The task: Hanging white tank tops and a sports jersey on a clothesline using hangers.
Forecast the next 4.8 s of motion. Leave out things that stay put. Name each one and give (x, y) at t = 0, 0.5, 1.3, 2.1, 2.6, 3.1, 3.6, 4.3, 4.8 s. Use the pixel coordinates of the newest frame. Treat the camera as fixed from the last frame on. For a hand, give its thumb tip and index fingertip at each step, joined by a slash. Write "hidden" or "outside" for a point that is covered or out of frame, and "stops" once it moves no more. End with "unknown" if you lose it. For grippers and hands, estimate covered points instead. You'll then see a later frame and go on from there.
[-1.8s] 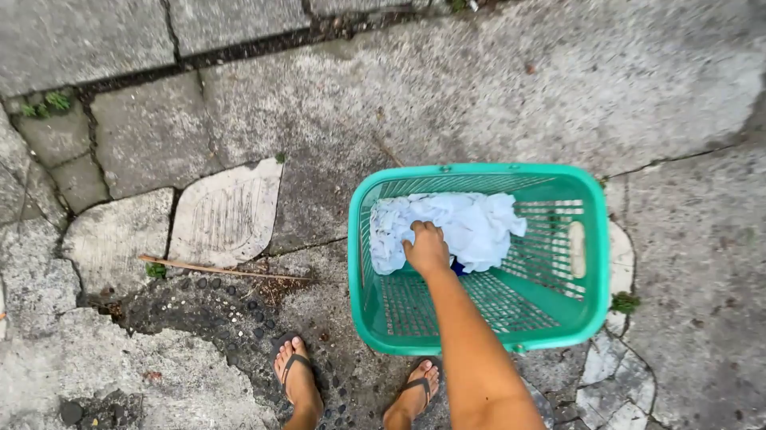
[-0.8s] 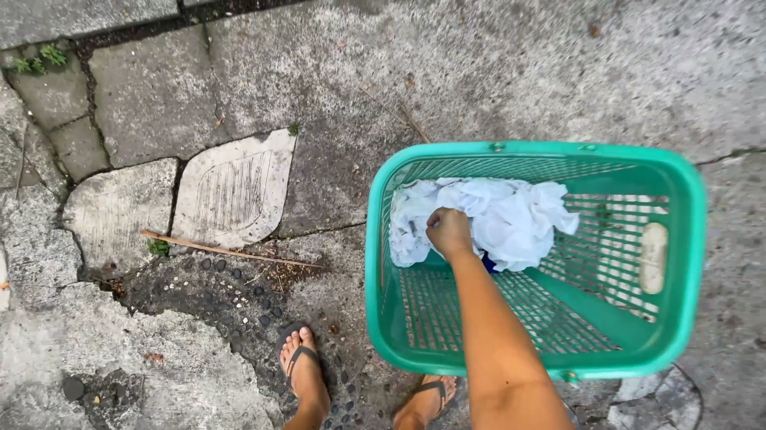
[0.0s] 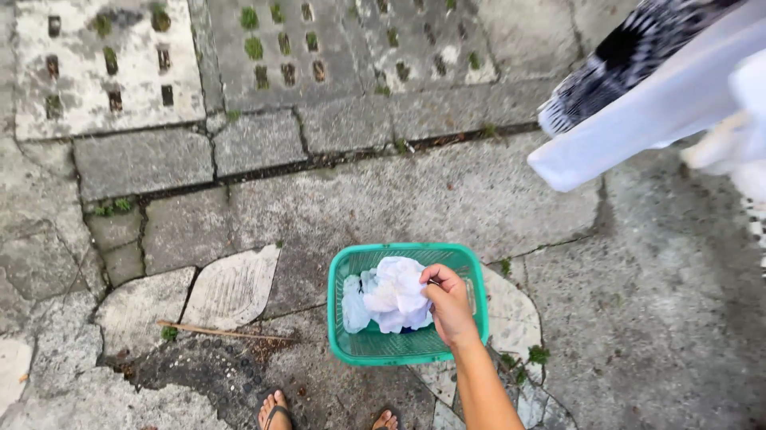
small white tank top: (397, 294) (346, 262) (221, 130) outside outside outside outside outside outside
left hand: (313, 386)/(308, 367) (322, 288)/(325, 255) outside outside outside outside outside outside outside
right hand: (424, 295)/(422, 284) (383, 242)/(385, 226) (347, 100)/(351, 88) outside outside outside outside outside outside

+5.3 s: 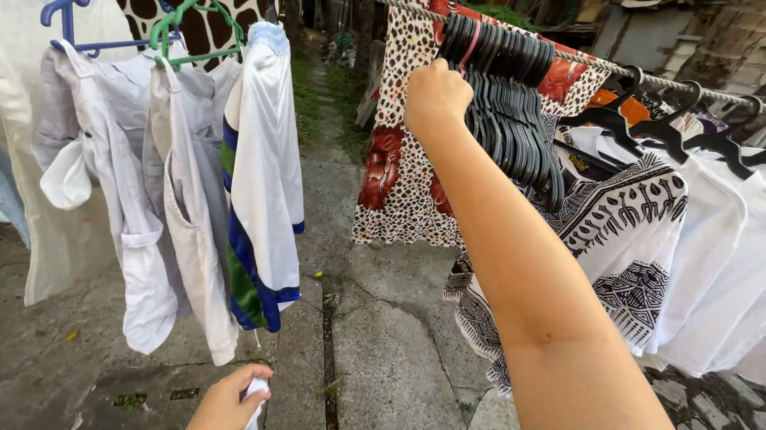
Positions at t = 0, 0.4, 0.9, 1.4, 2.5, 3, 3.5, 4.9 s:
small white tank top: (255, 404) (242, 400) (278, 392) outside outside (500, 417) (482, 412) (473, 394)
black plastic hanger: (445, 54) (434, 52) (413, 54) (414, 318) outside outside outside (608, 371)
left hand: (266, 392)/(274, 377) (248, 388)/(257, 372) (286, 377)/(296, 365) (350, 354)/(360, 343) (492, 352)/(509, 348) (496, 324)/(511, 310) (473, 316)/(483, 309) (546, 324)/(530, 318)
right hand: (422, 110)/(424, 91) (440, 101)/(436, 86) (440, 110)/(437, 92) (470, 385)/(461, 364) outside outside outside outside

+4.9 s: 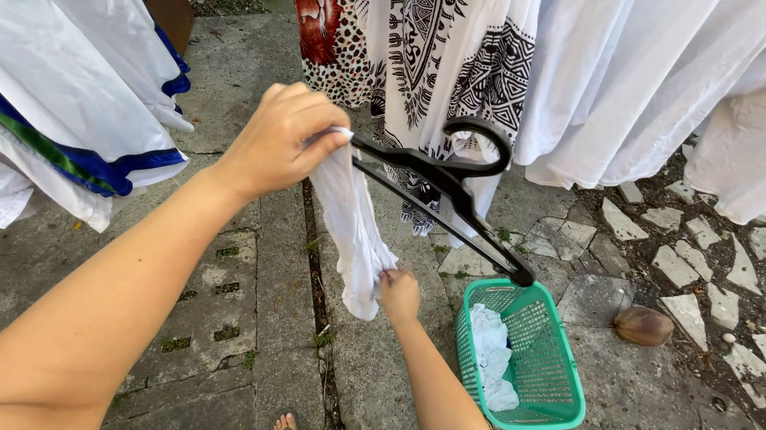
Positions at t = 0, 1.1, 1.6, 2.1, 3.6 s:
small white tank top: (353, 227) (374, 278) (369, 277) (378, 284) (364, 263)
black plastic hanger: (437, 182) (358, 215) (348, 196) (337, 187) (318, 158)
left hand: (349, 133)/(348, 131) (295, 215)/(298, 216) (286, 198)/(285, 188) (391, 234)/(389, 231) (369, 183)/(362, 180)
right hand: (382, 275)/(385, 273) (421, 236)/(417, 202) (448, 231)/(441, 227) (424, 237)/(414, 236) (453, 224)/(434, 209)

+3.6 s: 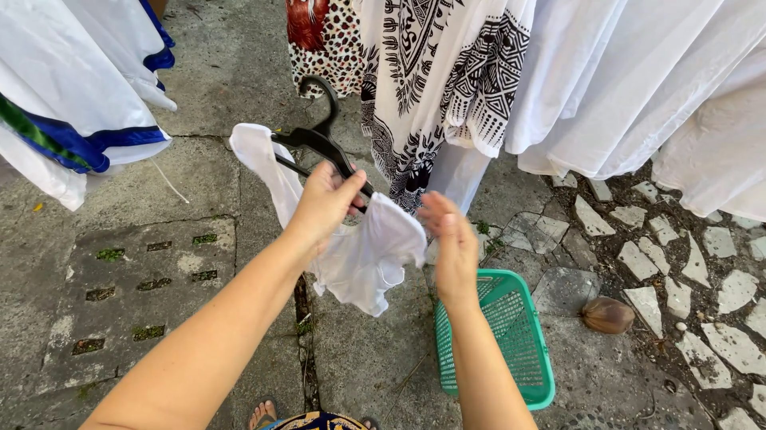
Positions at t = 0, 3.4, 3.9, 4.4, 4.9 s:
small white tank top: (357, 253) (232, 233) (341, 342) outside outside
black plastic hanger: (314, 146) hidden (366, 145) (764, 271) outside
left hand: (364, 173)/(357, 170) (308, 67)/(334, 63) (441, 215)/(462, 208) (471, 252)/(466, 208) (578, 317)/(581, 304)
right hand: (447, 216)/(428, 202) (365, 211)/(415, 176) (496, 286)/(500, 283) outside outside

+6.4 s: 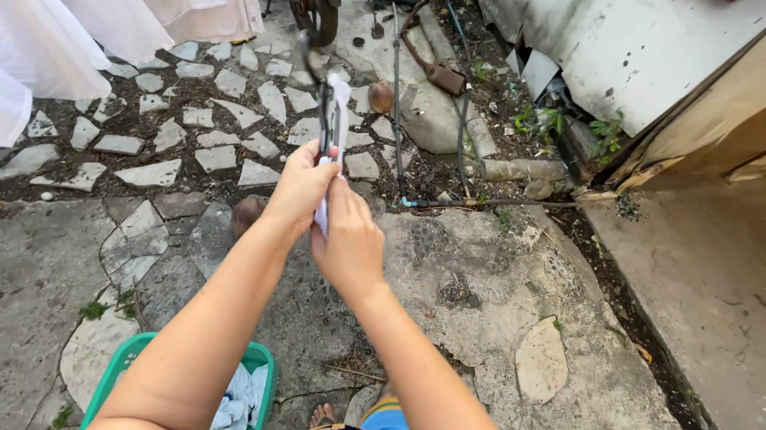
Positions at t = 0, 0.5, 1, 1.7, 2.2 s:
small white tank top: (328, 197) (363, 126) (402, 65) (396, 37) (392, 12)
black plastic hanger: (326, 107) (376, 23) outside outside outside
left hand: (342, 170)/(342, 157) (363, 84)/(370, 60) (366, 23)/(378, 5) outside outside

